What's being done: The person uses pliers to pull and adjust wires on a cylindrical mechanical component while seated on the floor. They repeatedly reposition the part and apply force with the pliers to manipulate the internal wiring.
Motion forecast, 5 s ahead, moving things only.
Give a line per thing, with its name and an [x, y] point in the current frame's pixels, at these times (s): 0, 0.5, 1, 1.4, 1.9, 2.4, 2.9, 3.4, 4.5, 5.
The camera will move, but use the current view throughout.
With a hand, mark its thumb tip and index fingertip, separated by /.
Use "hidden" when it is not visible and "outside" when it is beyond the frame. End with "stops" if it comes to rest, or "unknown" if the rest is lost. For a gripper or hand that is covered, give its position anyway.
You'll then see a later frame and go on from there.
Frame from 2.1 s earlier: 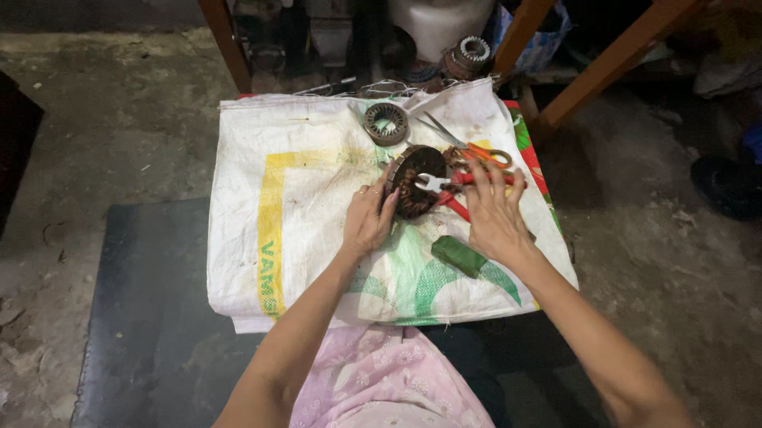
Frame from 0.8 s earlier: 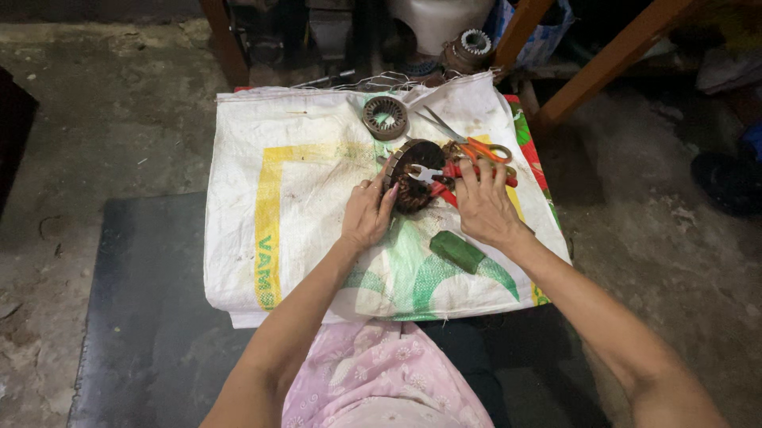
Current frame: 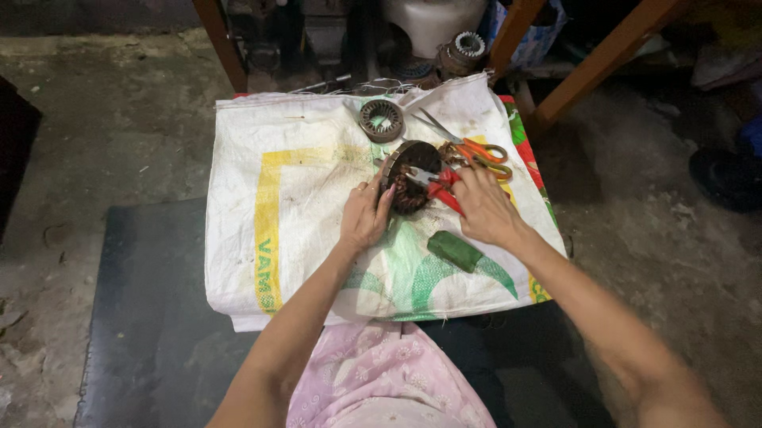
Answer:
right hand: [470, 208]/[463, 194] [468, 218]/[463, 182] [466, 202]/[463, 176] [460, 198]/[455, 175] [468, 195]/[464, 186] [455, 193]/[466, 184] [476, 210]/[466, 180] [471, 211]/[462, 179] [471, 210]/[466, 197] [457, 217]/[453, 203]

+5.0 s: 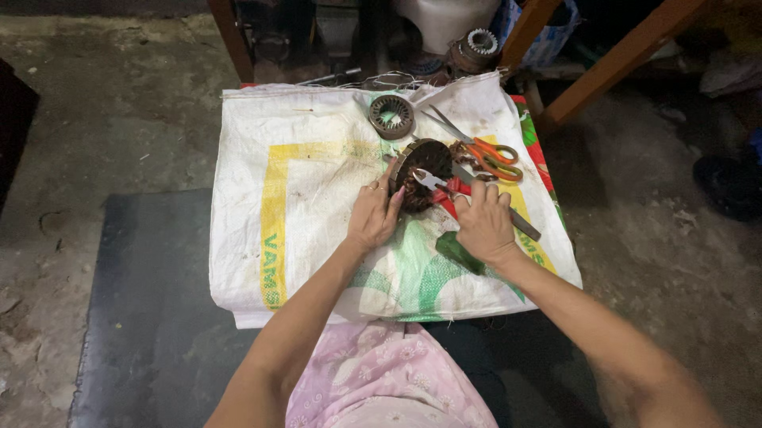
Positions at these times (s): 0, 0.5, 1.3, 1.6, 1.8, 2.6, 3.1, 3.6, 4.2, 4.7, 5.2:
left hand: [402, 188]/[389, 155] [400, 190]/[391, 155] [402, 188]/[392, 154] [401, 189]/[392, 155] [401, 190]/[392, 156] [400, 193]/[384, 159] [405, 139]/[409, 122] [432, 141]/[446, 144] [428, 137]/[436, 135] [428, 135]/[433, 134] [422, 133]/[430, 133]
right hand: [466, 218]/[462, 203] [473, 227]/[473, 195] [469, 230]/[468, 196] [468, 223]/[464, 193] [473, 217]/[469, 198] [475, 201]/[476, 193] [470, 215]/[470, 170] [480, 202]/[479, 177] [480, 199]/[478, 171] [476, 196]/[477, 172] [471, 207]/[469, 180]

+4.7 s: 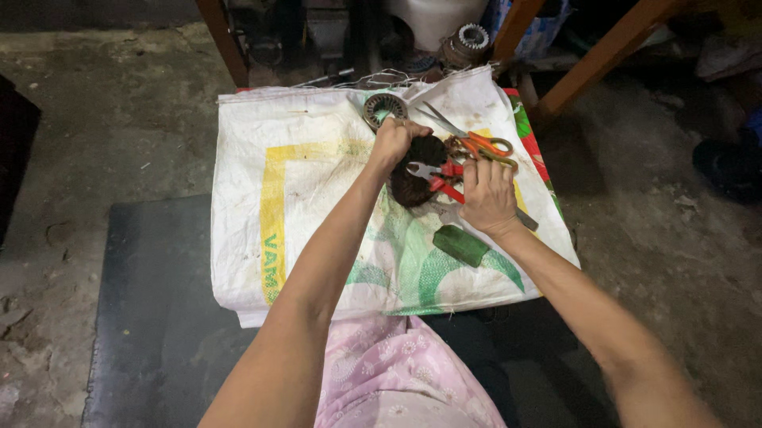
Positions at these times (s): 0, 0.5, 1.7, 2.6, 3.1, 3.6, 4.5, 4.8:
red-handled pliers: [448, 178] [443, 180] [451, 179] [447, 180] [442, 180] [464, 184] [439, 194] [460, 179]
left hand: [420, 129]/[425, 128] [414, 127]/[422, 128] [447, 138]/[443, 140] [445, 126]/[434, 139] [382, 156]/[385, 144] [389, 167]/[387, 150] stops
right hand: [469, 188]/[469, 164] [465, 199]/[461, 172] [471, 192]/[476, 168] [465, 199]/[471, 166] [468, 196]/[465, 184] [465, 211]/[472, 188] [431, 201]/[441, 192] [453, 192]/[458, 185]

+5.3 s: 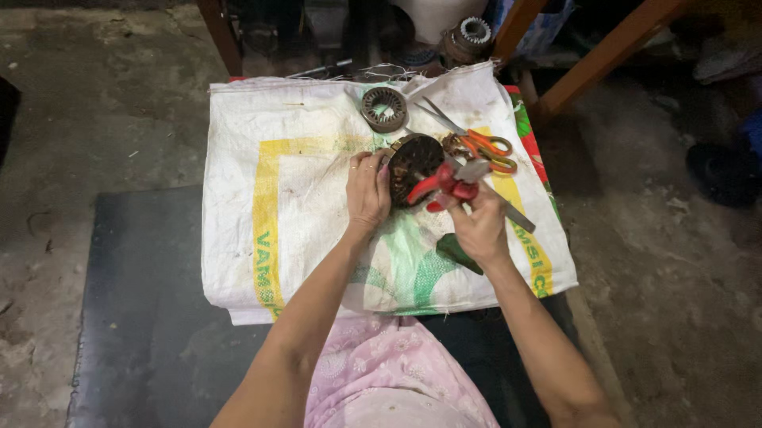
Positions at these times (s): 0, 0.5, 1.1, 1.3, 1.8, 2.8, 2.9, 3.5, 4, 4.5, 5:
round motor stator with copper windings and shaft: [413, 169] [414, 169] [413, 173] [413, 173] [412, 178] [434, 164] [435, 155] [416, 168] [419, 183] [414, 184] [402, 152]
red-handled pliers: [452, 184] [444, 193] [459, 198] [459, 204] [461, 207] [467, 208] [467, 208] [463, 205] [463, 205] [456, 204] [456, 198]
left hand: [385, 168]/[386, 151] [385, 165]/[385, 151] [361, 154]/[380, 116] [379, 140]/[433, 131] [407, 158]/[431, 155] [421, 137]/[423, 135] [418, 130]/[425, 127] [396, 167]/[397, 164] [411, 215]/[412, 164] [406, 188]/[395, 157] [383, 157]/[377, 149]
right hand: [441, 198]/[449, 186] [434, 204]/[444, 200] [461, 205]/[448, 203] [480, 197]/[463, 210] [477, 202]/[464, 202] [483, 206]/[465, 193] [482, 204]/[462, 192] [479, 202]/[464, 205] [473, 204]/[461, 201] [464, 207]/[454, 198] [450, 219]/[454, 208]

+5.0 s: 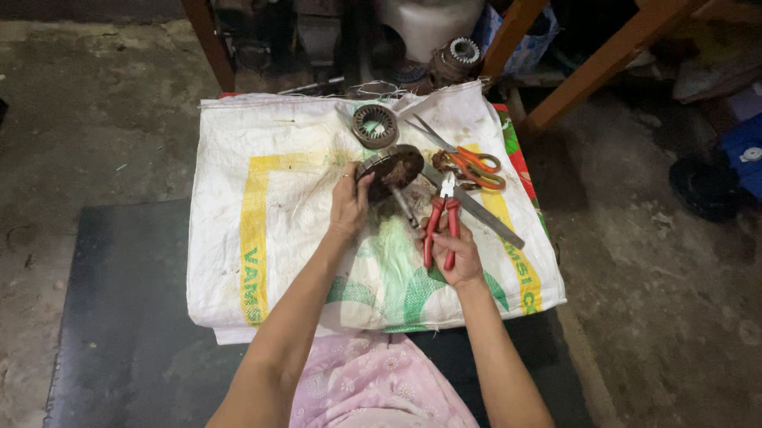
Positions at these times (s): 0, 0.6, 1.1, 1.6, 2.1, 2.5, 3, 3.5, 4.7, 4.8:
round motor stator with copper windings and shaft: [389, 170] [400, 172] [392, 171] [390, 172] [390, 171] [391, 172] [391, 170] [390, 169] [398, 188] [399, 189]
red-handled pliers: [443, 215] [440, 216] [439, 215] [433, 210] [445, 184] [445, 173] [444, 161] [441, 158] [450, 185] [449, 186]
left hand: [370, 175]/[365, 166] [380, 165]/[378, 170] [360, 161]/[363, 170] [357, 161]/[365, 161] [359, 160]/[367, 161] [361, 160]/[367, 162] [361, 159]/[368, 163] [375, 171]/[377, 166] [409, 148]/[392, 166] [409, 148]/[394, 166]
right hand: [437, 237]/[441, 225] [432, 243]/[431, 226] [431, 240]/[432, 228] [429, 239]/[421, 217] [469, 214]/[457, 192] [468, 194]/[463, 173] [479, 186]/[481, 178] [462, 179]/[461, 162] [470, 190]/[477, 183] [476, 190]/[469, 162]

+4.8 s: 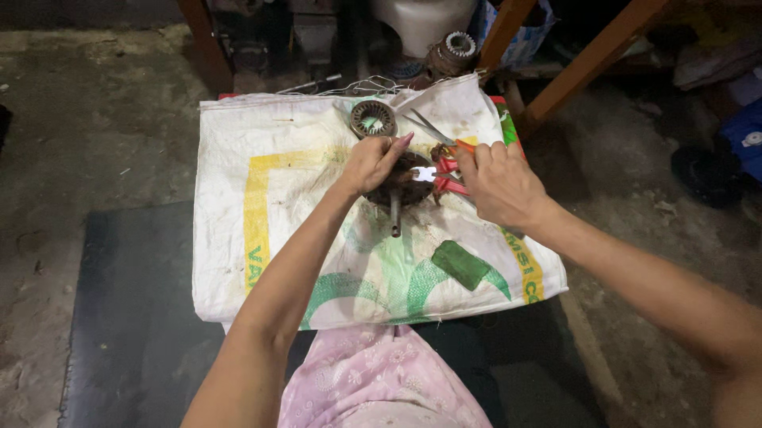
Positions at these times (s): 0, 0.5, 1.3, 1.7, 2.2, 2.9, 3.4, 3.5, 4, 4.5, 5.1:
red-handled pliers: [449, 176] [449, 168] [442, 157] [441, 154] [442, 153] [455, 175] [463, 196] stops
left hand: [408, 139]/[394, 158] [402, 127]/[380, 160] [388, 112]/[373, 147] [389, 110]/[376, 145] [383, 113]/[374, 146] [400, 132]/[395, 139] [407, 142]/[397, 152] [407, 141]/[393, 157] stops
right hand: [476, 180]/[468, 152] [469, 172]/[473, 162] [469, 167]/[467, 152] [467, 163]/[466, 148] [469, 159]/[467, 140] [481, 192]/[483, 178] [486, 228]/[471, 225] [492, 224]/[474, 220] [489, 216]/[468, 215] [490, 212]/[474, 216] [485, 209]/[475, 214]

